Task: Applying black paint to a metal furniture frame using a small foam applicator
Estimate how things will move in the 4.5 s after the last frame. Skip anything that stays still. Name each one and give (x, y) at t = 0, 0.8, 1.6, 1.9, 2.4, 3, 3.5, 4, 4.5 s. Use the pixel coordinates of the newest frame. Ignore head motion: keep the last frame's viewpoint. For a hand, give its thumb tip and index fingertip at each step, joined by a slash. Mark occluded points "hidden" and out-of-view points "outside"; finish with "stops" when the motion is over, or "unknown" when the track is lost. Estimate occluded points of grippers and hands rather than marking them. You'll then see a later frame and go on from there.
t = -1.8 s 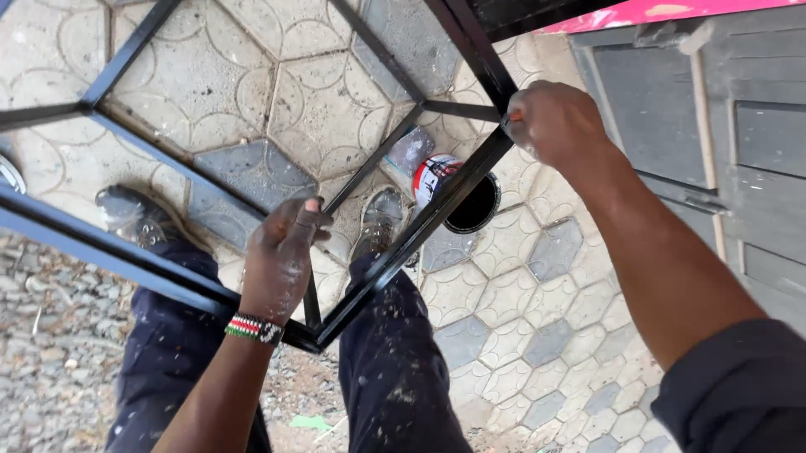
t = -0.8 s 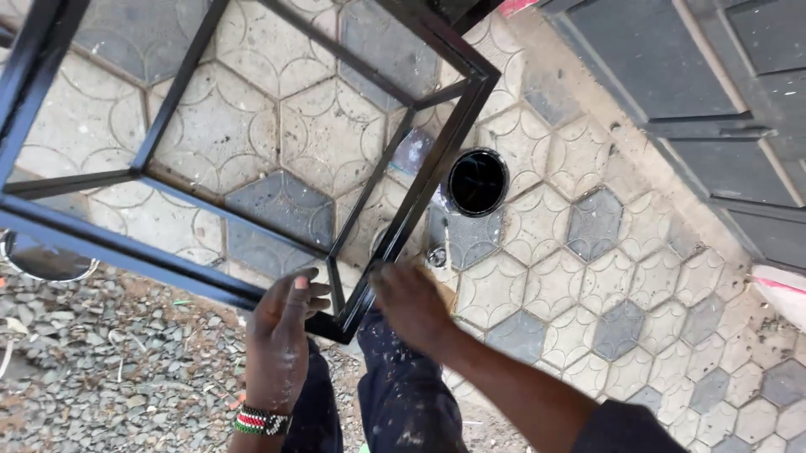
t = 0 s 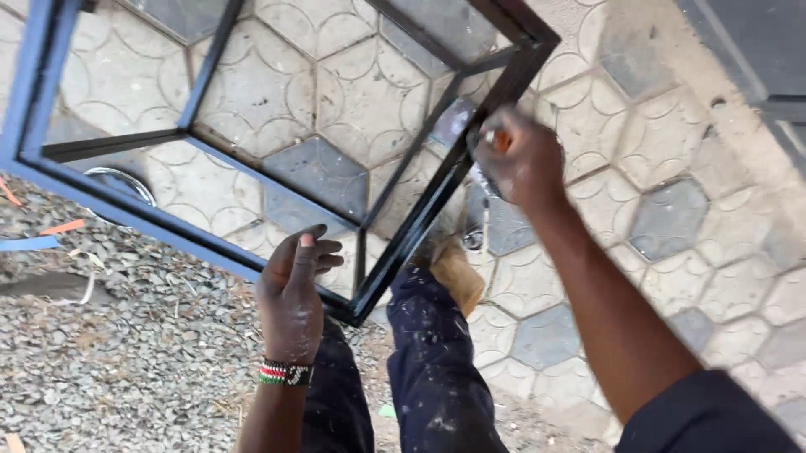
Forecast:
small paint applicator with orange handle: (489, 142) (352, 346) (256, 285) (126, 209) outside (319, 232) (484, 260) (475, 226) (526, 191)
left hand: (305, 235)/(324, 228) (182, 378)/(211, 364) (121, 382)/(161, 368) (25, 382)/(73, 362) (38, 422)/(88, 409) (199, 389)/(227, 387) (433, 347)/(437, 359) (476, 278)/(471, 291) (478, 294)/(471, 313)
right hand: (480, 151)/(482, 137) (349, 351)/(350, 340) (262, 293)/(275, 288) (122, 205)/(133, 200) outside (384, 330)/(378, 326) (484, 265)/(491, 254) (483, 225)/(489, 218) (522, 195)/(531, 188)

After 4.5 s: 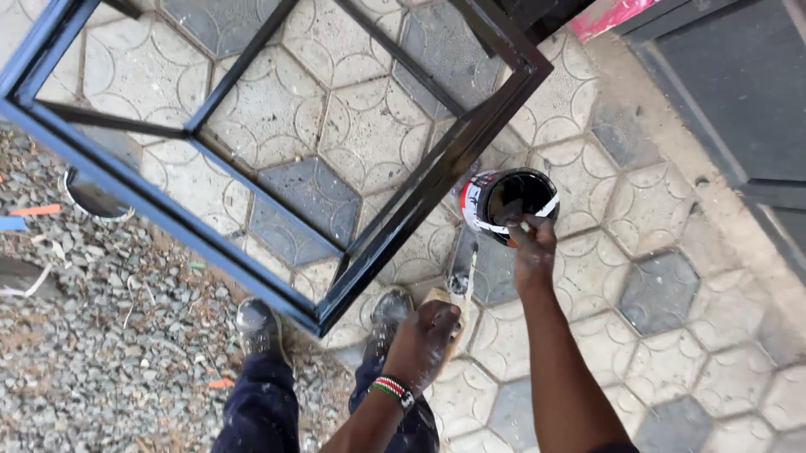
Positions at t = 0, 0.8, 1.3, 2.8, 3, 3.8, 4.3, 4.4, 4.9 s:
small paint applicator with orange handle: (519, 225) outside outside outside outside (144, 88) (101, 84) (62, 70) (9, 67)
open can of black paint: (510, 205) (311, 403) outside (76, 73) stops
left hand: (459, 312)/(449, 337) (204, 424)/outside outside (44, 165)/(54, 157) outside outside outside outside outside
right hand: (514, 229)/(524, 224) outside outside outside outside (134, 96)/(148, 94) (102, 74)/(104, 77) (64, 64)/(65, 64) (16, 59)/(15, 60)

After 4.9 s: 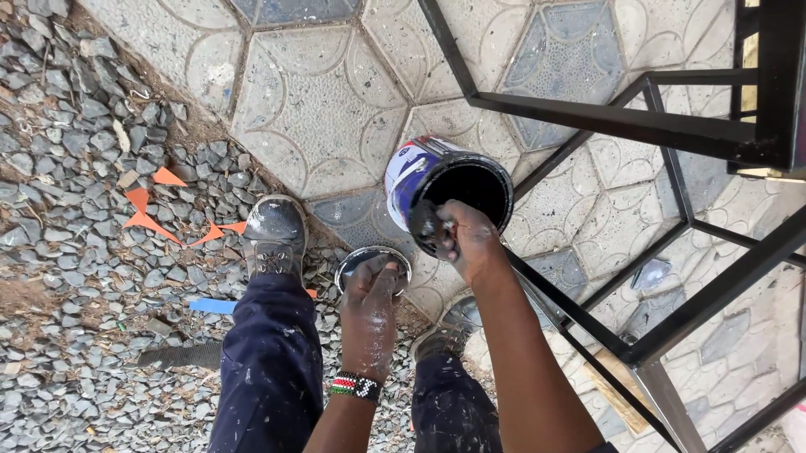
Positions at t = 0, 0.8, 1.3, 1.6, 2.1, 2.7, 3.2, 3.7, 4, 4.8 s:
small paint applicator with orange handle: (431, 223) (436, 215) (427, 225) (426, 226) (689, 404) (710, 274) outside outside outside outside
left hand: (390, 265)/(398, 265) (383, 258)/(390, 251) (379, 253)/(384, 253) (365, 235)/(371, 236) (526, 327)/(528, 335) (568, 339)/(575, 345) (610, 326)/(607, 323) (718, 262)/(709, 254) (702, 255)/(690, 258) outside
right hand: (440, 215)/(446, 219) (445, 220)/(444, 211) (437, 214)/(437, 214) (436, 219)/(431, 221) (680, 409)/(694, 397) (718, 294)/(724, 301) (740, 287)/(721, 290) outside (803, 247)/(794, 239) outside

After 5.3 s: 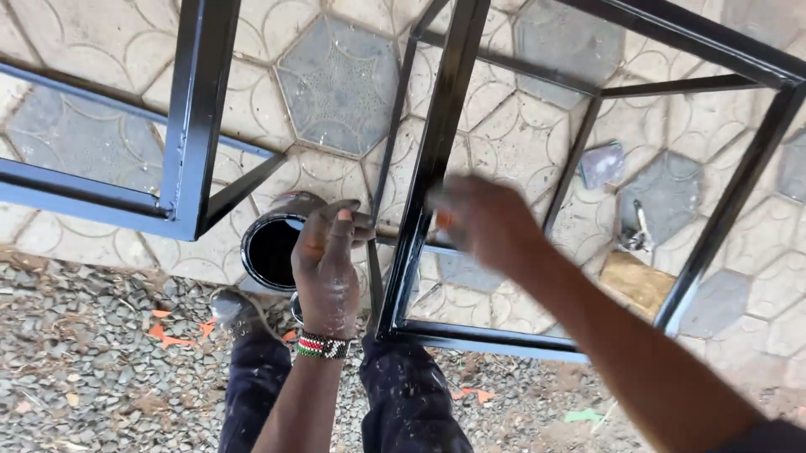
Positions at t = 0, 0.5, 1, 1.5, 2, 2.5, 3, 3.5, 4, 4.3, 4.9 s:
small paint applicator with orange handle: (440, 211) (392, 329) (455, 352) (378, 343) (345, 353) (429, 369) (472, 371) (398, 361) (296, 340) (328, 280) (308, 251)
left hand: (341, 207)/(357, 201) (331, 246)/(345, 241) (283, 321)/(302, 312) (243, 373)/(266, 362) (260, 398)/(282, 388) (239, 405)/(259, 389) (252, 424)/(265, 413) (279, 413)/(288, 403) (192, 380)/(196, 384) (200, 343)/(213, 343) (253, 281)/(262, 270)
right hand: (454, 225)/(437, 207) (394, 337)/(392, 329) (449, 353)/(448, 345) (374, 337)/(368, 346) (357, 360)/(358, 356) (423, 362)/(427, 361) (471, 365)/(474, 360) (398, 361)/(396, 363) (294, 350)/(301, 338) (317, 291)/(334, 283) (294, 251)/(306, 246)

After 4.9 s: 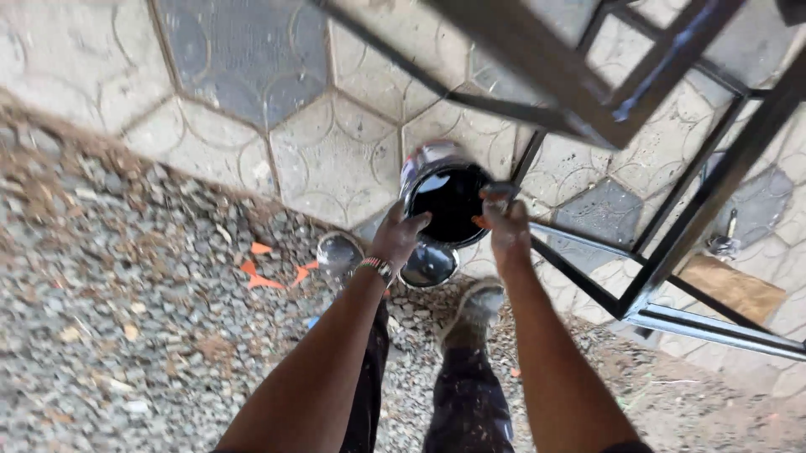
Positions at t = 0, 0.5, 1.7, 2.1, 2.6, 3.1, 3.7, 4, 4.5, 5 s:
small paint applicator with orange handle: (495, 199) (430, 234) (296, 188) (304, 201) (210, 162) (129, 88) (142, 116) (140, 161) (164, 149) (185, 129)
open can of black paint: (446, 199) (380, 223) (242, 157) (262, 167) (167, 129) (123, 67) (98, 70) (95, 114) (121, 114) (148, 97)
left hand: (414, 223)/(430, 212) (341, 235)/(343, 224) (168, 175)/(176, 143) (197, 167)/(200, 155) (65, 116)/(85, 99) (5, 44)/(7, 46) outside outside/(23, 55) (4, 80)/(45, 69) (37, 82)/(72, 70)
right hand: (482, 195)/(488, 194) (416, 236)/(426, 240) (284, 189)/(290, 194) (289, 199)/(293, 211) (192, 163)/(205, 162) (112, 72)/(128, 92) (123, 113)/(135, 116) (121, 155)/(134, 156) (146, 149)/(160, 149) (162, 132)/(168, 126)

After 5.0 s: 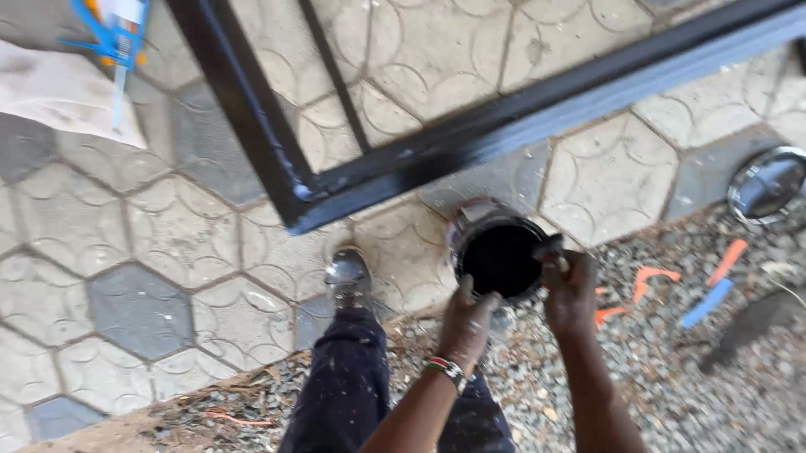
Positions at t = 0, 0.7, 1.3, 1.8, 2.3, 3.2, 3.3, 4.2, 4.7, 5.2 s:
small paint applicator with orange handle: (550, 252) (500, 241) (489, 258) (479, 261) (475, 253) (467, 268) (480, 259) (479, 284) (479, 300) (473, 298)
left hand: (495, 294)/(469, 274) (458, 293)/(462, 277) (441, 287)/(449, 277) (448, 288)/(437, 276) (439, 290)/(432, 277) (421, 294)/(422, 280) (420, 294)/(420, 281) (476, 318)/(483, 307) (479, 306)/(483, 319) (472, 304)/(476, 322)
right hand: (543, 266)/(537, 259) (499, 251)/(498, 251) (505, 254)/(503, 256) (483, 258)/(485, 262) (478, 259)/(471, 269) (473, 276)/(476, 264) (479, 270)/(480, 259) (475, 298)/(482, 294) (530, 306)/(519, 296) (421, 192)/(403, 163)

